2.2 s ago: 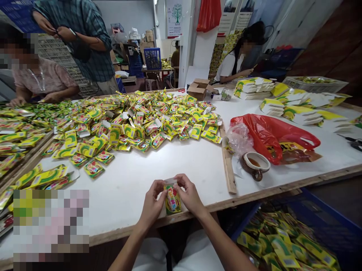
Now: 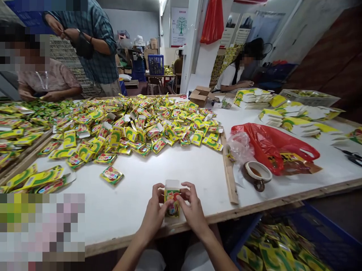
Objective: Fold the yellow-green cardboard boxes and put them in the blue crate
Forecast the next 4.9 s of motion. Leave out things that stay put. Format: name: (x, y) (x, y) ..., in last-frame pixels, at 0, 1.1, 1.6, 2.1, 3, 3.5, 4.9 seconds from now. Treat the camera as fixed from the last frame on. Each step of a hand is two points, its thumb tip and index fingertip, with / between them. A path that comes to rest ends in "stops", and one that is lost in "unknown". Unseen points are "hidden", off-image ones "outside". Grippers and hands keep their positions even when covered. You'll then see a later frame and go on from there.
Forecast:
yellow-green cardboard box: (111, 175) (111, 175) (111, 175) (118, 178) (178, 206) (179, 207) hidden
yellow-green cardboard box: hidden hidden hidden hidden (142, 148) (142, 148) (135, 151)
left hand: (172, 199)/(166, 188) (169, 193)/(169, 192) (164, 200)/(169, 195) (120, 175)/(112, 172) (168, 196)/(170, 197) (171, 196)/(172, 195) (145, 149)/(134, 149)
right hand: (178, 196)/(180, 186) (173, 190)/(172, 192) (175, 195)/(173, 196) (255, 224)/(254, 219) (177, 195)/(175, 196) (175, 193)/(173, 195) (263, 224)/(262, 224)

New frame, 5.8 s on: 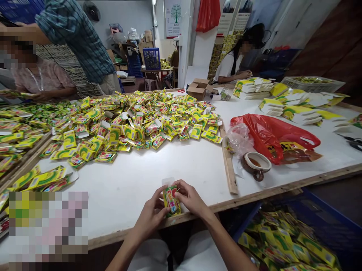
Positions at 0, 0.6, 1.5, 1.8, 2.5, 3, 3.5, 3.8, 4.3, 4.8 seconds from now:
yellow-green cardboard box: hidden (117, 174) (117, 174) (121, 171) (165, 201) (164, 204) (165, 202) (171, 201) hidden hidden
yellow-green cardboard box: (158, 141) (158, 141) (158, 141) (158, 141) (158, 141) (158, 141) (158, 141) (158, 141) (159, 142) (173, 194)
left hand: (170, 207)/(169, 187) (170, 192)/(172, 189) (168, 192)/(172, 189) (127, 173)/(117, 165) (163, 191)/(165, 193) (163, 191)/(164, 189) (162, 189)/(164, 189) (162, 188)/(167, 186) (163, 146)/(160, 137) (171, 199)/(169, 184)
right hand: (175, 193)/(172, 188) (174, 189)/(172, 188) (173, 190)/(172, 192) (246, 204)/(247, 202) (170, 190)/(166, 192) (167, 189)/(164, 191) (168, 187)/(167, 190) (177, 190)/(175, 192) (210, 200)/(207, 201) (177, 187)/(179, 179)

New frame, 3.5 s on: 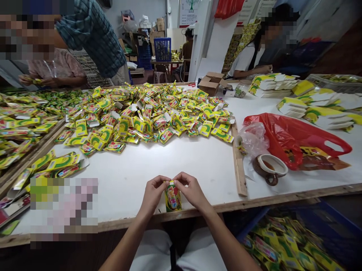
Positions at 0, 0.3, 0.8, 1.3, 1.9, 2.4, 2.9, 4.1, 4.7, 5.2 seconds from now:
yellow-green cardboard box: (166, 135) (166, 135) (167, 136) (180, 189) (179, 197) (180, 198) hidden hidden hidden hidden
yellow-green cardboard box: hidden hidden hidden hidden hidden hidden (139, 137) (176, 198) (177, 198) hidden
yellow-green cardboard box: hidden hidden hidden hidden hidden hidden hidden (141, 138) (141, 138) (149, 147)
left hand: (170, 183)/(171, 183) (170, 182)/(174, 180) (172, 141)/(169, 131) (178, 194)/(177, 179) (176, 186)/(178, 185) (176, 190)/(179, 188) (146, 135)/(138, 135) (172, 188)/(172, 184) (175, 190)/(178, 188) unknown
right hand: (175, 182)/(174, 185) (185, 186)/(183, 188) (219, 200)/(216, 201) (185, 183)/(187, 175) (182, 184)/(180, 185) (181, 185)/(178, 186) (277, 215)/(274, 211) (177, 185)/(176, 184) (176, 185)/(175, 187) (252, 210)/(248, 205)

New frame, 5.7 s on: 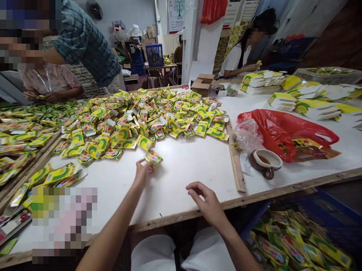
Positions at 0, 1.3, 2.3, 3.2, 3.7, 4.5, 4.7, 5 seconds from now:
yellow-green cardboard box: (153, 159) (179, 198) hidden hidden hidden hidden hidden hidden
yellow-green cardboard box: (145, 143) (145, 143) (174, 183) (172, 198) (171, 200) hidden hidden hidden
yellow-green cardboard box: hidden hidden (113, 181) (113, 181) (113, 181) (113, 177) (137, 182) (165, 197)
left hand: (154, 158)/(146, 156) (174, 184)/(175, 184) (172, 189)/(175, 182) (167, 191)/(168, 187) (167, 188)/(168, 187) (120, 185)/(117, 178) (135, 186)/(137, 179) (160, 187)/(157, 176)
right hand: (189, 189)/(186, 189) (180, 181)/(178, 184) (184, 194)/(179, 183) (175, 186)/(172, 188) (172, 185)/(170, 186) (264, 202)/(262, 197) (205, 197)/(201, 195) (170, 192)/(173, 182)

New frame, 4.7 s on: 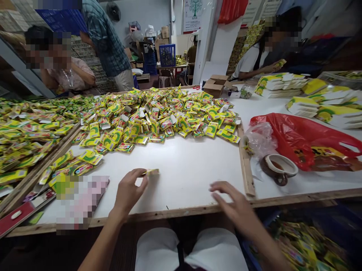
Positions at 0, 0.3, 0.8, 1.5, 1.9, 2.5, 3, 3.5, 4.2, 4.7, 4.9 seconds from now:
yellow-green cardboard box: (150, 172) (176, 189) (182, 191) (182, 193) (182, 193) hidden hidden hidden hidden hidden hidden
yellow-green cardboard box: (124, 148) (124, 148) (124, 148) (124, 148) (124, 148) (160, 171) (175, 189) (175, 193) (174, 194) hidden hidden
left hand: (147, 177)/(148, 172) (170, 181)/(167, 171) (178, 187)/(179, 183) (178, 180)/(179, 180) (176, 183)/(179, 181) (160, 175)/(160, 174) (174, 186)/(171, 176) (172, 186)/(173, 182) (172, 182)/(174, 182) (152, 147)/(148, 141) (158, 151)/(154, 149)
right hand: (214, 194)/(210, 192) (178, 187)/(182, 178) (186, 181)/(184, 183) (183, 178)/(182, 181) (187, 182)/(185, 184) (202, 198)/(199, 194) (181, 186)/(180, 178) (178, 180)/(176, 181) (176, 179)/(174, 183) unknown

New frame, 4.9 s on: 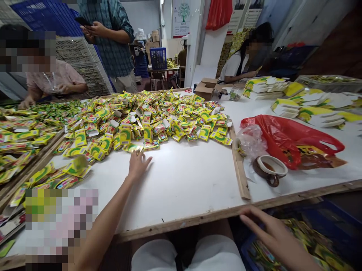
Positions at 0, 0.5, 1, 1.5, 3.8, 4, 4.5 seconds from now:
yellow-green cardboard box: hidden (116, 157) (175, 205) (179, 205) hidden hidden hidden
yellow-green cardboard box: (135, 148) (135, 157) (135, 157) (135, 157) (135, 157) (131, 166) (130, 216)
bunch of yellow-green cardboard boxes: (161, 125) (161, 125) (161, 125) (161, 125) (156, 132) (152, 140) (163, 176)
left hand: (152, 158)/(147, 156) (135, 158)/(128, 151) (175, 199)/(169, 186) (175, 192)/(175, 185) (128, 121)/(118, 121) (132, 128)/(124, 127) (159, 161)/(157, 158)
right hand: (245, 218)/(244, 221) (196, 204)/(193, 206) (181, 199)/(181, 190) (182, 189)/(180, 188) (175, 115)/(179, 115) (168, 126)/(170, 122) (179, 159)/(175, 151)

